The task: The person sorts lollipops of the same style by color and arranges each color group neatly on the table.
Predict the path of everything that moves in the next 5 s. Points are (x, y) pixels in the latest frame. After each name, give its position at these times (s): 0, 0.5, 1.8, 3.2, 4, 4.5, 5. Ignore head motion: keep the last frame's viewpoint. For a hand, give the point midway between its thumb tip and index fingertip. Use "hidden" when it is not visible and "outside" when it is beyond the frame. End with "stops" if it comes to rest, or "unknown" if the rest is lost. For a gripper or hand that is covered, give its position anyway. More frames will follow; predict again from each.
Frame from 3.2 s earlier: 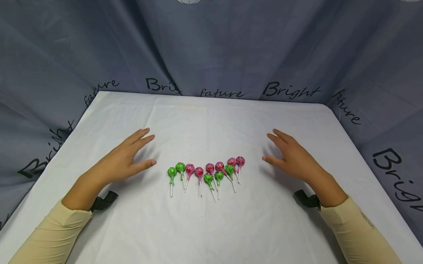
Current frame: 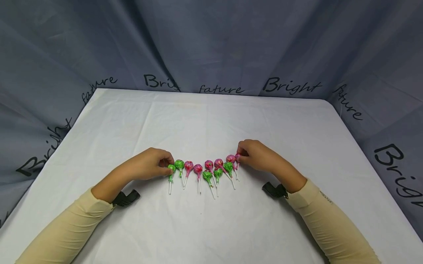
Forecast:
green lollipop: (171, 172) (170, 170) (180, 131) (189, 105) stops
left hand: (178, 171) (177, 168) (186, 128) (196, 100) stops

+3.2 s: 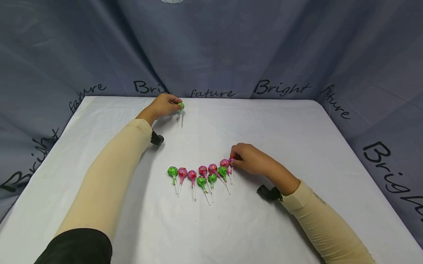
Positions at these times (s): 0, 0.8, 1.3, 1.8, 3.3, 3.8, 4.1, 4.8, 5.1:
left hand: (188, 105) (187, 106) (187, 108) (187, 108) (179, 143) (181, 168) (179, 172) stops

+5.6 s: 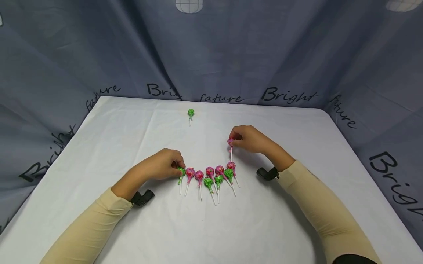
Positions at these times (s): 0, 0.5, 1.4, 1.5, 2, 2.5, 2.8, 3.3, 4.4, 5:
pink lollipop: (231, 144) (220, 139) (191, 130) stops
right hand: (236, 144) (223, 137) (196, 128) (194, 127) (194, 128) (194, 128) (194, 127) (204, 123) (232, 159) (235, 167)

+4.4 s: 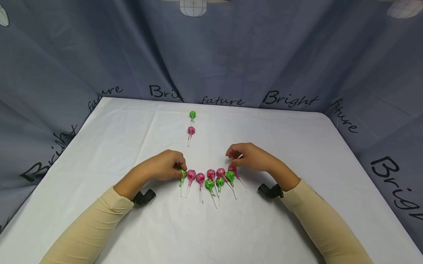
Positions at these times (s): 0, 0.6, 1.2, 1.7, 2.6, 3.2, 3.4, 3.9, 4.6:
green lollipop: (183, 176) (183, 176) (184, 176) (185, 168) (199, 127) (204, 114) (204, 113) (205, 116) (203, 117)
left hand: (188, 175) (188, 175) (188, 175) (189, 167) (205, 125) (209, 112) stops
right hand: (234, 161) (236, 170) (241, 174) stops

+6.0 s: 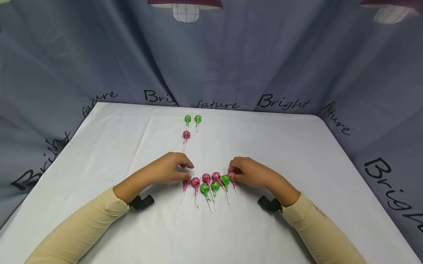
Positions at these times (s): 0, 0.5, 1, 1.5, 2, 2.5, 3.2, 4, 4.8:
pink lollipop: (232, 178) (233, 177) (231, 175) (224, 161) (210, 147) (201, 139) (196, 137) stops
left hand: (197, 173) (193, 180) stops
right hand: (236, 178) (236, 178) (236, 174) (229, 159) (214, 145) (206, 136) (201, 133) (200, 134) (213, 141)

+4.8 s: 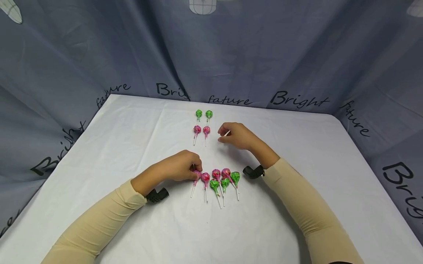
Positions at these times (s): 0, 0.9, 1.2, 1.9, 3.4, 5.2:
pink lollipop: (197, 177) (197, 177) (196, 177) (197, 177) (214, 142) (218, 134)
left hand: (204, 177) (204, 177) (204, 177) (204, 176) (220, 140) (226, 131)
right hand: (224, 137) (238, 174) (240, 177) stops

